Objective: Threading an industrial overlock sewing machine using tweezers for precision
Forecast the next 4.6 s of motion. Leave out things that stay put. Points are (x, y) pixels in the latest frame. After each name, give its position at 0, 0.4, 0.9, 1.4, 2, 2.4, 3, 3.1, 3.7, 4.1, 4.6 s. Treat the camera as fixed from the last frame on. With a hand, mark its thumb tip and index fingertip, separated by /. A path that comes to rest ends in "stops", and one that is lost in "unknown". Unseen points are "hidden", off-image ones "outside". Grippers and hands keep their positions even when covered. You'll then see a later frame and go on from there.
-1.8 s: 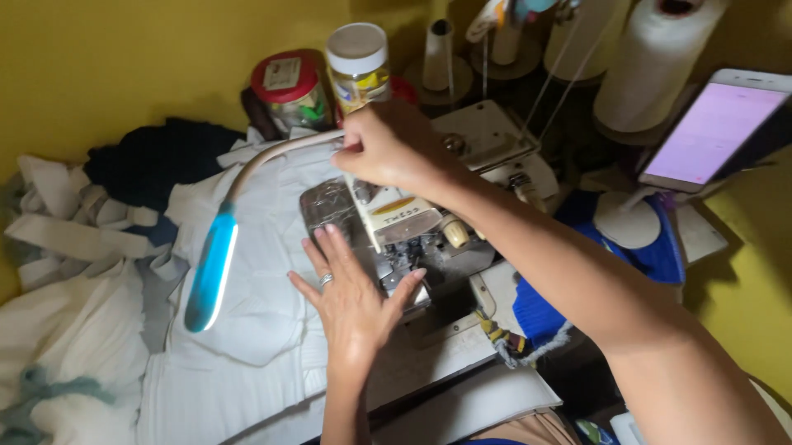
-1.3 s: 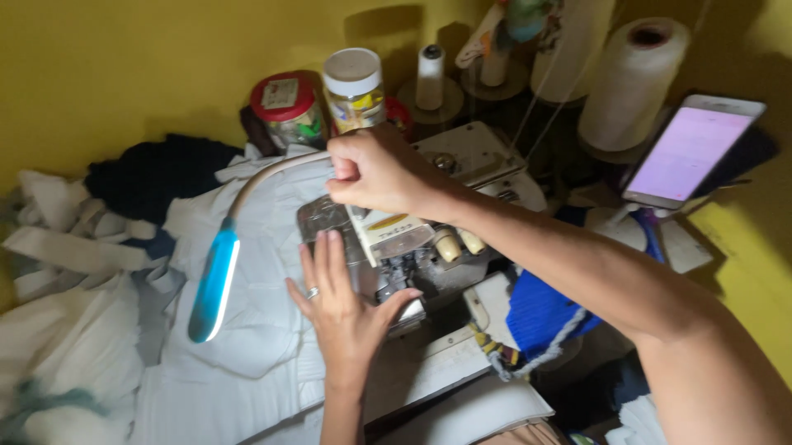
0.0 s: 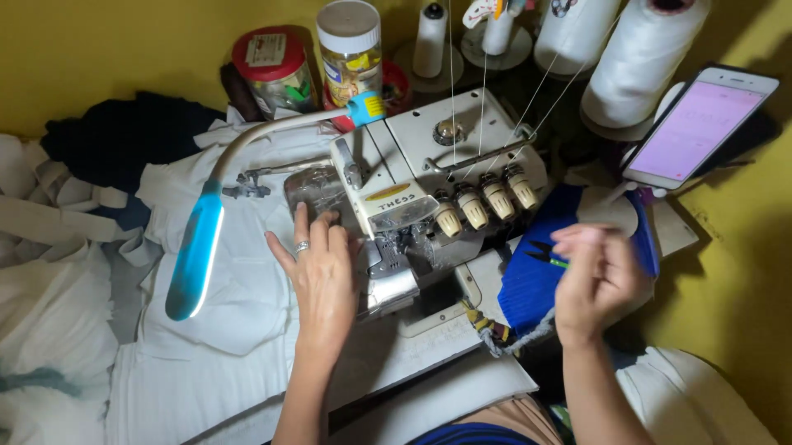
metal tweezers: hidden hidden hidden (513, 263) (379, 265) (380, 257) (393, 331) (433, 335) (488, 344) (482, 339) (476, 330)
white thread strand: hidden hidden (330, 253) (329, 259) (327, 267) (324, 271) (375, 300) (385, 303) hidden hidden hidden
left hand: (359, 242)/(344, 245) (361, 243)/(347, 245) (296, 257)/(292, 264) (362, 255)/(350, 248) (306, 269)/(302, 280) (318, 275)/(306, 282) (390, 259)/(368, 244) (386, 257)/(367, 249) (323, 269)/(323, 271) (387, 252)/(375, 258) (320, 308)/(315, 315)
right hand: (584, 221)/(561, 244) (539, 236)/(545, 233) (507, 224)/(508, 233) (538, 254)/(555, 249) (400, 306)/(384, 293) (385, 283)/(383, 278) (432, 357)/(410, 349) (454, 341)/(456, 328) (484, 334)/(482, 302) (479, 337)/(470, 330) (479, 312)/(471, 309)

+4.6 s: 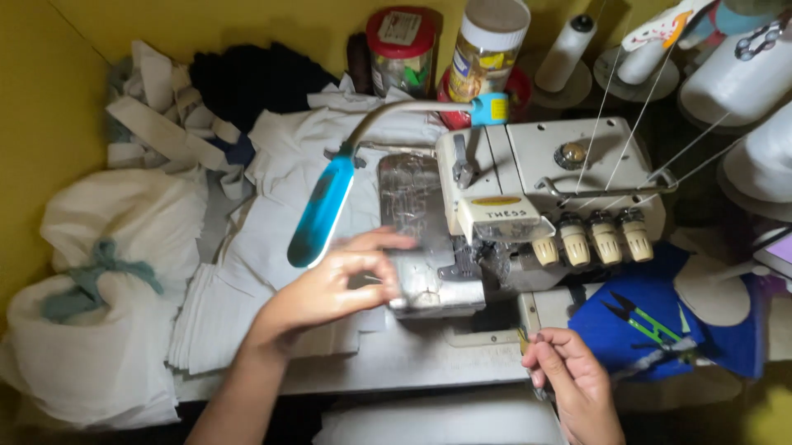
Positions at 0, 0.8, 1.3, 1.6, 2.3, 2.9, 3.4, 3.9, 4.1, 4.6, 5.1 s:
metal tweezers: (532, 365) (603, 388) (660, 407) (623, 381) (557, 335) hidden hidden (531, 293) (525, 283) (543, 290) (517, 278)
shiny metal cloth plate: (415, 229) (415, 229) (415, 229) (415, 229) (415, 229) (423, 234) (423, 239) (407, 214) (398, 211) (392, 207) (392, 207)
hinged front looper cover: (535, 272) (546, 299) (569, 307) stops
left hand: (396, 294)/(390, 299) (449, 272)/(444, 228) (413, 263)/(417, 240) (375, 351)/(382, 340) (399, 278)/(374, 240) (410, 262)/(384, 228) (393, 260)/(386, 221) (417, 255)/(417, 246) (425, 251)/(424, 240) (429, 260)/(433, 257) (443, 264)/(440, 250)
right hand: (541, 348)/(532, 342) (530, 318)/(537, 353) (644, 386)/(613, 362) (515, 305)/(517, 299) (558, 340)/(555, 332) (471, 314)/(510, 326) (474, 319)/(497, 323) (513, 291)/(518, 281) (527, 290)/(519, 279) (531, 294)/(537, 287) (502, 277)/(507, 261)

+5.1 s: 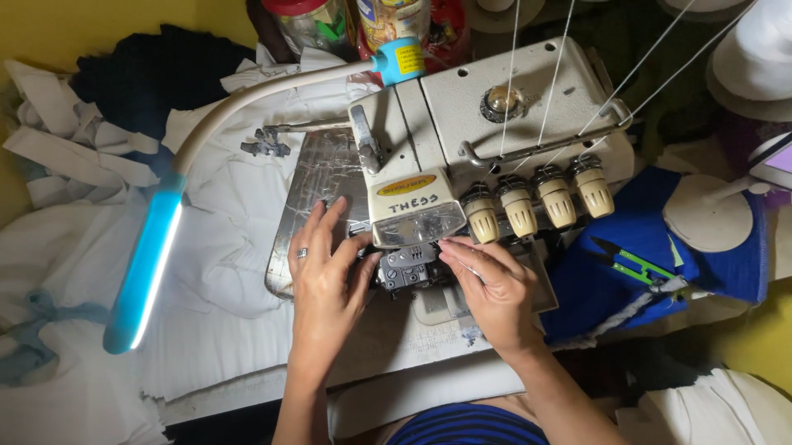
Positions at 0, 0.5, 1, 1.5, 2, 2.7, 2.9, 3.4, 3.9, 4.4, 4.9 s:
metal tweezers: (460, 257) (474, 250) (461, 250) (454, 252) (449, 241) (457, 257) (457, 255) (472, 250) (464, 240) (451, 238) (493, 254)
left hand: (376, 256)/(371, 241) (376, 250)/(372, 241) (379, 251)/(376, 245) (397, 248)/(389, 251) (393, 245)/(391, 236) (335, 245)/(330, 252) (369, 252)/(360, 254) (363, 270)/(385, 242) (378, 239)/(398, 209) (366, 236)/(408, 185) (341, 241)/(357, 242)
right hand: (446, 258)/(444, 242) (460, 254)/(462, 243) (445, 253)/(444, 245) (444, 253)/(449, 243) (441, 243)/(444, 233) (459, 265)/(464, 255) (458, 262)/(466, 253) (459, 256)/(458, 249) (463, 247)/(464, 244) (440, 244)/(437, 242) (492, 260)/(496, 253)

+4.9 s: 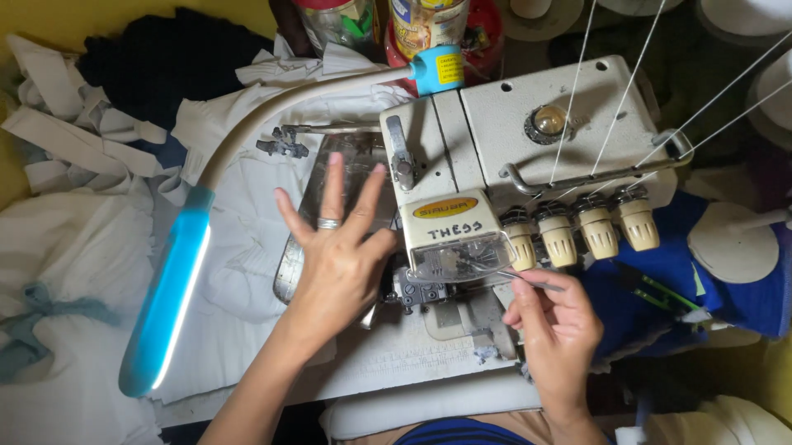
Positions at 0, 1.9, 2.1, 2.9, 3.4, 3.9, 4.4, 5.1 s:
metal tweezers: (520, 277) hidden hidden (433, 370) (428, 349) (439, 341) (434, 338) (434, 333)
left hand: (360, 253)/(378, 257) (301, 295)/(302, 274) (302, 291)/(303, 270) outside (352, 395)/(357, 398) (368, 359)/(392, 364) (350, 371)/(389, 352) (351, 364)/(388, 327)

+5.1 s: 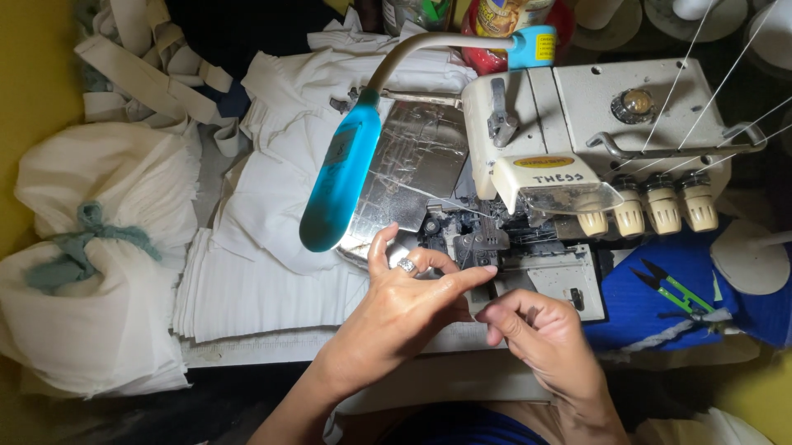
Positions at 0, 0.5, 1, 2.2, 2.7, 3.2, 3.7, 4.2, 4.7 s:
metal tweezers: (493, 297) (493, 311) (497, 310) (533, 260) (514, 251) (502, 252) (498, 249) (488, 243) hidden
white thread strand: (436, 198) (436, 198) (436, 199) (463, 211) (460, 213) (459, 211) (457, 209) (466, 212) (455, 212)
left hand: (437, 303)/(483, 268) (475, 304)/(458, 302) (467, 289)/(467, 299) (442, 213)/(440, 218) (441, 220)/(440, 228) (440, 221)/(440, 226) (433, 202)/(449, 194) (418, 221)/(407, 232) (424, 233)/(426, 220)
right hand: (489, 310)/(489, 329) (485, 319)/(489, 309) (510, 300)/(480, 313) (575, 259)/(541, 258) (505, 253)/(515, 243) (489, 254)/(498, 242) (487, 248)/(494, 248) (476, 230)/(478, 236) (478, 239)/(482, 250)

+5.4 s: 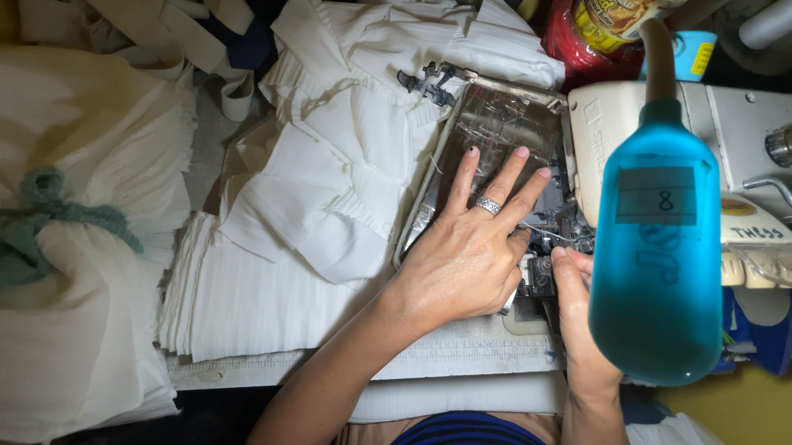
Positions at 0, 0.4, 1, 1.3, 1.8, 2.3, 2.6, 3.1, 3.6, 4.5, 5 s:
left hand: (518, 262)/(519, 234) (517, 261)/(514, 238) (518, 262)/(512, 240) (517, 264)/(512, 240) (516, 264)/(511, 240) (516, 267)/(512, 241) (519, 269)/(512, 241) (519, 268)/(511, 241) (517, 267)/(511, 241) (531, 269)/(546, 243) (537, 279)/(533, 284)
right hand: (559, 250)/(567, 250) (561, 256)/(570, 260) (564, 250)/(575, 255) (562, 252)/(573, 258) (559, 248)/(569, 258) (566, 256)/(577, 264) (566, 256)/(578, 265) (560, 256)/(571, 262) (562, 259)/(572, 262) (580, 283)/(605, 275) (613, 322)/(625, 318)

